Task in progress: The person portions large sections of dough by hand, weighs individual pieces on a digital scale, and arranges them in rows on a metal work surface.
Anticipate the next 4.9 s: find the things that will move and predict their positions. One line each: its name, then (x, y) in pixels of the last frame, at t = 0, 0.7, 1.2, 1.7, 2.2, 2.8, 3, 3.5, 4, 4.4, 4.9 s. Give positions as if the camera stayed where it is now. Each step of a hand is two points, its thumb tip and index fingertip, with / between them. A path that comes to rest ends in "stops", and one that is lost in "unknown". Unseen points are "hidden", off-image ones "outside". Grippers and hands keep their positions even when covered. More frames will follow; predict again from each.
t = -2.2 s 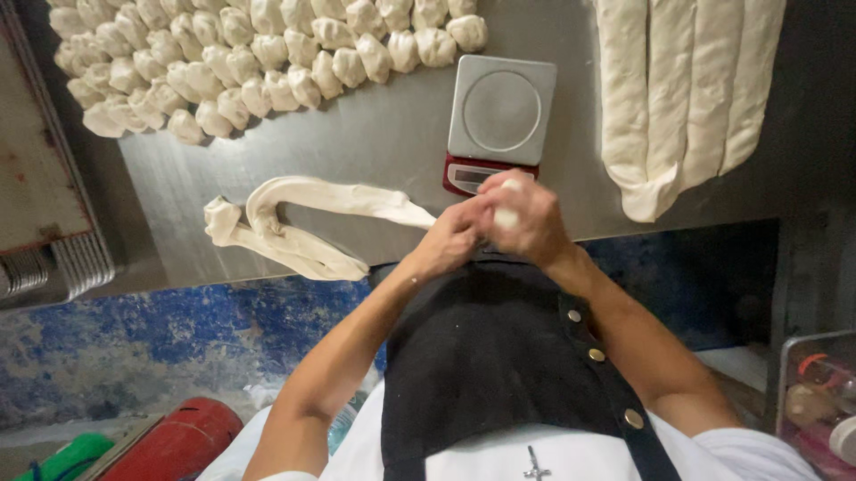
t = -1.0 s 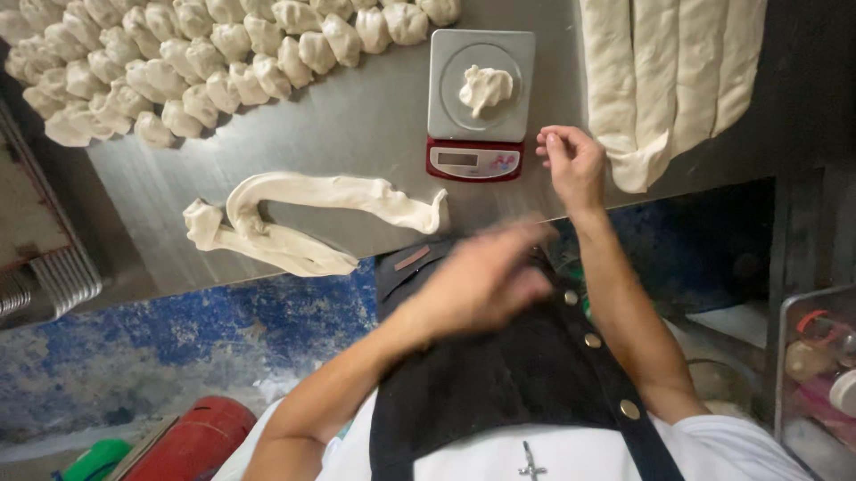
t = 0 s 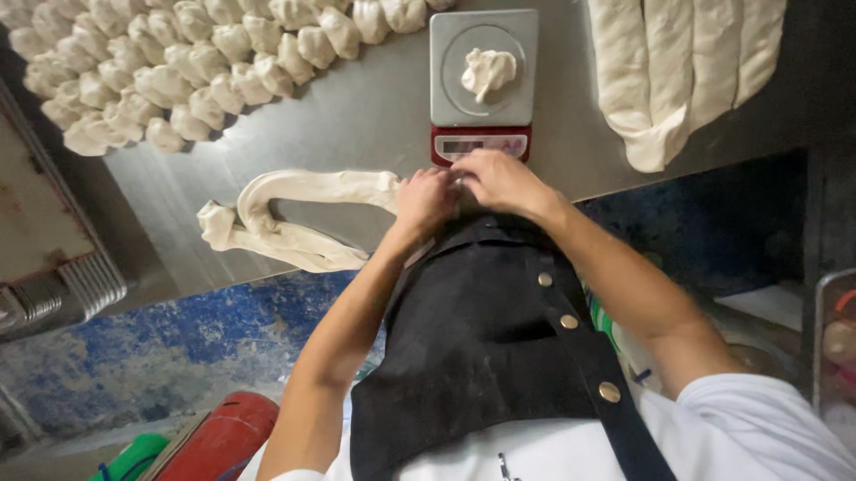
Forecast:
long dough rope: (278, 184) (270, 184) (277, 183) (251, 182) (254, 182) (225, 180) (222, 192) (207, 198) (229, 185) (250, 184) (247, 182)
small dough lump: (488, 73) (488, 73) (488, 73) (488, 73) (491, 60) (334, 90) stops
small dough lump: hidden hidden hidden hidden hidden hidden hidden (455, 164) (446, 274) (457, 59) (457, 59)
left hand: (456, 191)/(452, 178) (457, 185)/(455, 184) (442, 178)/(452, 196) (479, 182)/(478, 168) (416, 222)/(411, 177) (408, 199)/(401, 167) (415, 191)/(409, 178) (462, 208)/(431, 144) (439, 159)/(441, 152) (439, 175)/(433, 150) (455, 200)/(453, 187)
right hand: (462, 180)/(452, 171) (474, 162)/(468, 164) (461, 195)/(452, 176) (502, 72)/(497, 46) (471, 58)/(499, 11) (460, 172)/(461, 165) (452, 156)/(450, 144) (447, 132)/(458, 129) (439, 253)/(431, 254) (459, 119)/(453, 102) (465, 189)/(465, 182)

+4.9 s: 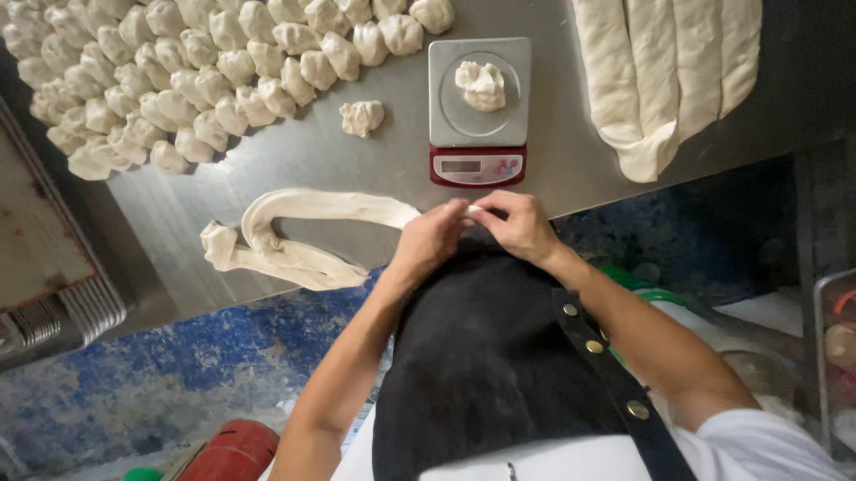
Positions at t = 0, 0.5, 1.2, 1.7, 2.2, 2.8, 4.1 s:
long dough rope: (274, 204) (274, 206) (281, 215) (269, 205) (271, 200) (272, 207) (264, 229)
left hand: (465, 223)/(463, 211) (476, 215)/(468, 188) (484, 221)/(485, 217) (444, 212)/(450, 203) (448, 212)/(443, 210) (473, 232)/(467, 210) (442, 254)/(438, 227)
right hand: (475, 212)/(475, 206) (532, 112)/(537, 81) (498, 220)/(492, 212) (469, 138)/(482, 87) (453, 217)/(451, 210) (453, 119)/(461, 57) (472, 172)/(451, 160)

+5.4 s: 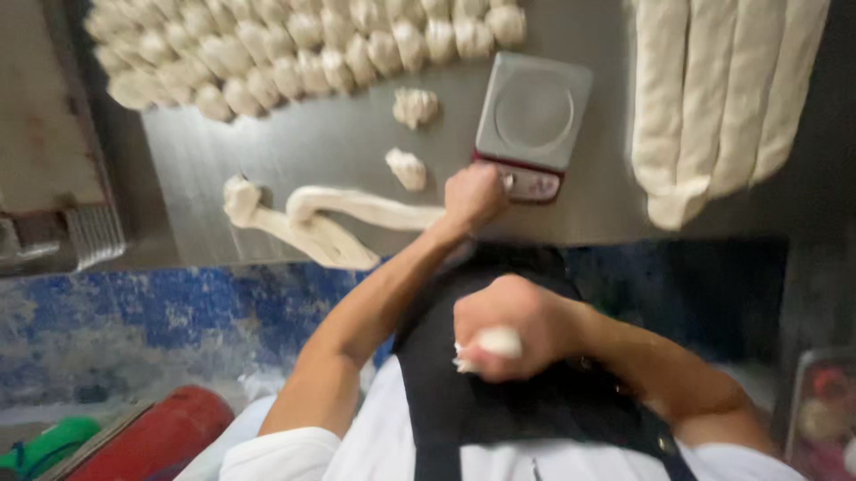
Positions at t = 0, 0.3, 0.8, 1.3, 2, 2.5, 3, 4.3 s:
small dough lump: (492, 346) (530, 136) (520, 126) stops
left hand: (502, 193)/(496, 197) (488, 209)/(489, 205) (491, 235)/(497, 209) (483, 222)/(482, 216) (487, 218)/(490, 235) (484, 199)/(484, 210) (482, 210)/(482, 218) (489, 216)/(489, 220)
right hand: (524, 213)/(530, 194) (519, 178)/(521, 157) (499, 229)/(495, 218) (511, 232)/(508, 232) (490, 225)/(489, 212) (540, 225)/(543, 235) (495, 235)/(490, 205) (493, 220)/(495, 214)

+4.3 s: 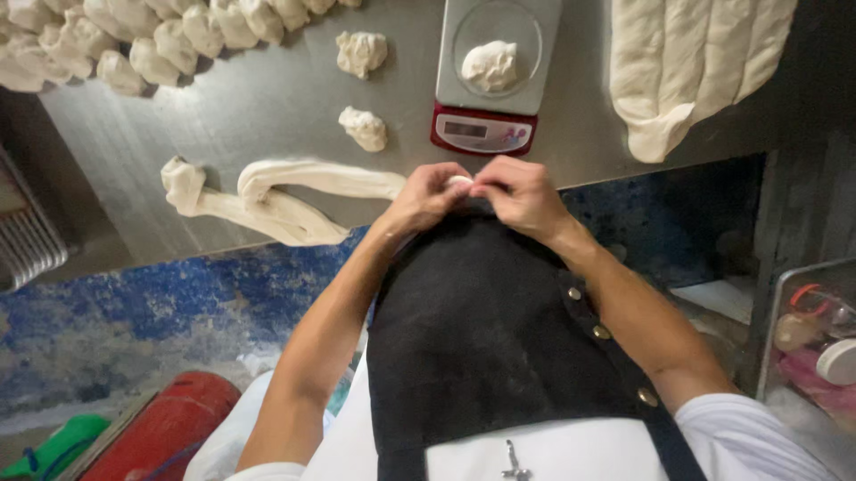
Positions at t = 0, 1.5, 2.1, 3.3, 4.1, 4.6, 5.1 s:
long dough rope: (267, 174) (256, 187) (295, 170) (288, 171) (291, 178) (284, 174) (288, 196)
small dough lump: hidden (486, 139) (530, 68) (511, 41) (497, 41) (272, 143) (272, 143)
left hand: (472, 179)/(473, 182) (466, 190)/(446, 138) (454, 184)/(453, 167) (452, 171)/(452, 175) (473, 178)/(460, 160) (385, 202)/(380, 159) (405, 185)/(407, 172)
right hand: (476, 185)/(477, 178) (456, 134)/(459, 137) (516, 111)/(524, 69) (483, 142)/(483, 137) (489, 51)/(491, 16) (362, 155)/(357, 139) (445, 159)/(430, 115)

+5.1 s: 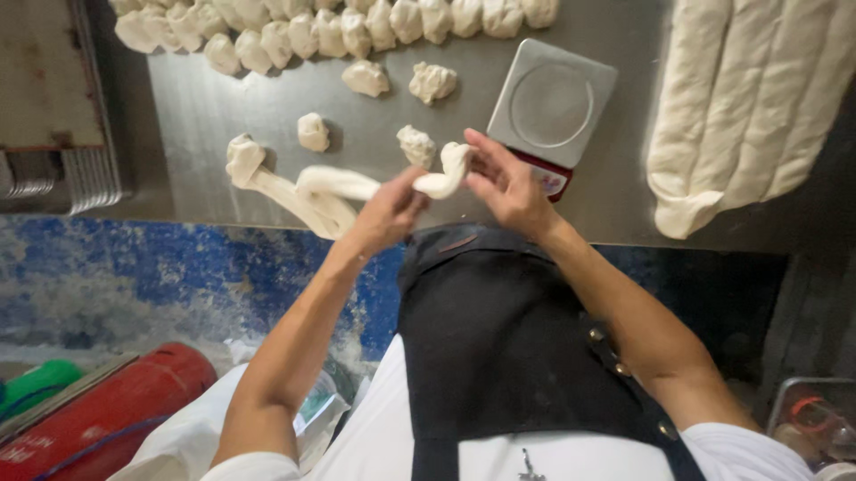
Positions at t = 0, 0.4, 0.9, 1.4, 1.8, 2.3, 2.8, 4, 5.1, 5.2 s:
long dough rope: (324, 182) (360, 219) (364, 215) (358, 217) (361, 210) (363, 213) (361, 207) (362, 209) (340, 242) (337, 237)
small dough lump: (455, 160) (545, 175) (535, 230) (552, 110) (552, 110) (552, 110) (552, 110) (552, 110) (402, 96) (357, 113)
left hand: (429, 200)/(434, 189) (534, 199)/(530, 190) (518, 206)/(514, 204) (488, 202)/(487, 180) (503, 230)/(503, 213) (490, 211)/(490, 195) (501, 210)/(497, 229) (499, 213)/(499, 215) (443, 212)/(435, 197) (434, 203)/(432, 199)
right hand: (474, 182)/(470, 142) (549, 171)/(558, 144) (527, 211)/(521, 224) (529, 171)/(541, 137) (512, 217)/(515, 213) (548, 135)/(590, 87) (504, 217)/(501, 208) (504, 217)/(504, 213) (368, 131)/(367, 105) (354, 173)/(345, 149)

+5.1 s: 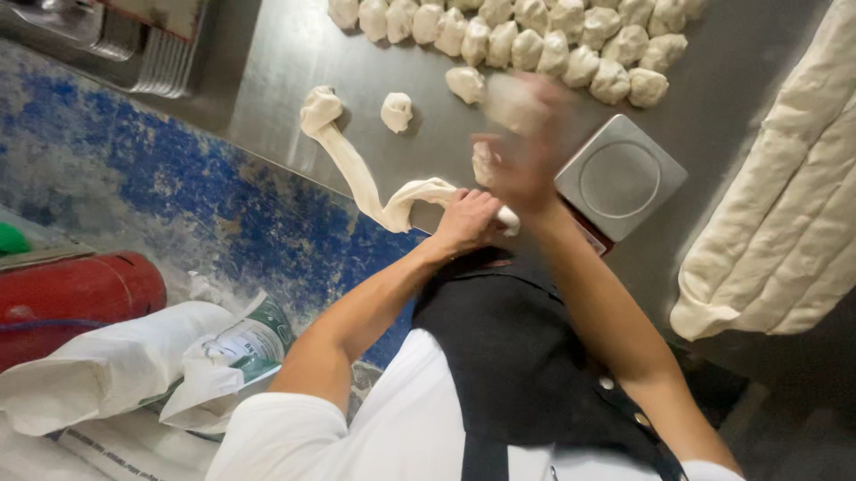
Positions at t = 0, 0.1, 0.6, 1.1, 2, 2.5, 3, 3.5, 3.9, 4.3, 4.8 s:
long dough rope: (391, 216) (392, 212) (411, 219) (423, 220) (443, 236) (440, 236) (437, 233) (433, 226) (432, 224) (432, 223) (420, 221)
small dough lump: (510, 103) (453, 100) stops
small dough lump: hidden hidden (577, 212) (605, 222) (650, 195) stops
left hand: (499, 225)/(498, 209) (498, 214)/(497, 209) (562, 229)/(580, 209) (581, 233)/(584, 217) (563, 265)/(582, 237) (576, 250)/(588, 222) (564, 242)/(565, 243) (582, 258)/(578, 250) (563, 237)/(561, 236) (569, 249)/(571, 246) (566, 275)/(565, 266)
right hand: (501, 131)/(509, 105) (454, 161)/(455, 135) (596, 217)/(609, 185) (605, 208)/(595, 218) (578, 251)/(582, 246) (676, 232)/(704, 212) (580, 255)/(584, 241) (687, 259)/(686, 255) (626, 230)/(649, 212) (599, 256)/(598, 249) (621, 197)/(701, 164)

